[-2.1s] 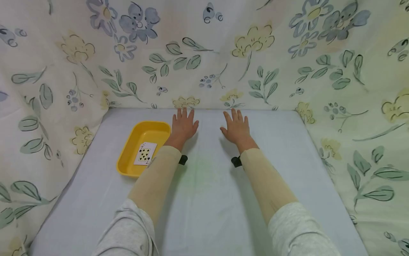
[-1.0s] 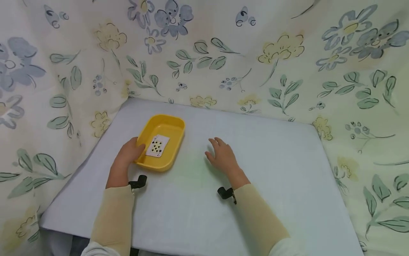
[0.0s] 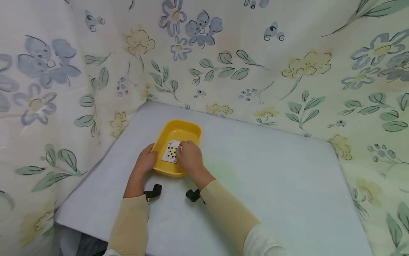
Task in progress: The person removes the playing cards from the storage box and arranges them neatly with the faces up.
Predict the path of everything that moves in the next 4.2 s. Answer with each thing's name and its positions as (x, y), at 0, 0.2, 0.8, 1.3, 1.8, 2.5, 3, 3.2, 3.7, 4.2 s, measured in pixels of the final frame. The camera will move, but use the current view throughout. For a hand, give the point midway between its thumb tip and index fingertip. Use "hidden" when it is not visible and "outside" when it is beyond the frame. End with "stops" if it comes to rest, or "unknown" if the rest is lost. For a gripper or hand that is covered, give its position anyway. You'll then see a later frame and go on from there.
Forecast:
black seven playing card: (172, 151) (171, 151) (171, 151) (170, 151) (173, 147) (202, 144) (215, 153) stops
right hand: (178, 149) (175, 151) (173, 150) (172, 148) (175, 141) (204, 140) (218, 149) (219, 150) (219, 152) (218, 149)

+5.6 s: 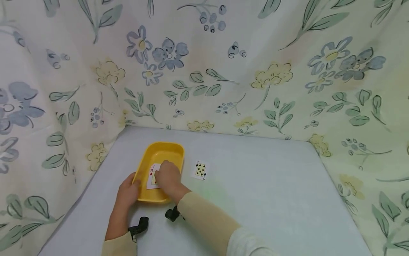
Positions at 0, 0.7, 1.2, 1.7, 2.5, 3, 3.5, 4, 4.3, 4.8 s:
red three playing card: (153, 176) (153, 176) (154, 176) (151, 176) (181, 170) (211, 168) (222, 171) (220, 171) stops
right hand: (158, 172) (157, 177) (156, 176) (153, 171) (185, 165) (215, 164) (226, 169) stops

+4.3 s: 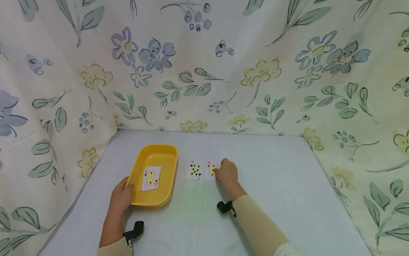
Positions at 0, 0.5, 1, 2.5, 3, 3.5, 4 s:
right hand: (218, 169) (218, 168) (212, 164) (153, 174) (151, 175) stops

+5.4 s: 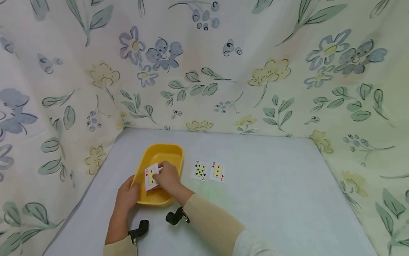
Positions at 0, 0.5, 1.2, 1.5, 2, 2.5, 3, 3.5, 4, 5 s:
red two playing card: (151, 177) (164, 173) (176, 172) (185, 170) (203, 169) (224, 169) (236, 172) stops
right hand: (154, 173) (167, 169) (179, 168) (188, 167) (208, 168) (229, 169) (242, 172) (243, 173) (244, 174) (236, 171)

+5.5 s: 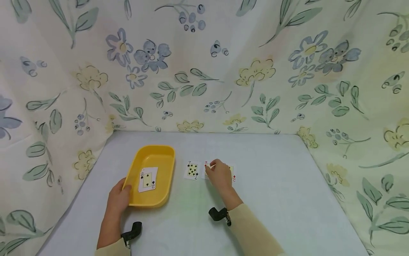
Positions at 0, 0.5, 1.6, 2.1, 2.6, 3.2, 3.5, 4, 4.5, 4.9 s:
black two playing card: (148, 180) (148, 180) (148, 180) (144, 179) (145, 179) (146, 178) (145, 177) (147, 178) (159, 173) (184, 169)
right hand: (208, 168) (180, 171) (145, 173) (148, 174) (148, 180) (153, 175) (149, 174) (149, 176) (163, 174) (189, 169)

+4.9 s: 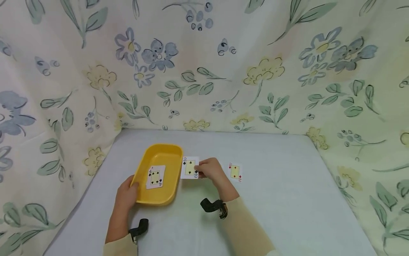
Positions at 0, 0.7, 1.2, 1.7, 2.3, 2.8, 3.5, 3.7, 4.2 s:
black two playing card: (190, 168) (227, 166) (249, 171) (255, 175) stops
right hand: (195, 168) (233, 167) (255, 174) (262, 177) (262, 178) (261, 180) (259, 172) (254, 169) (229, 166)

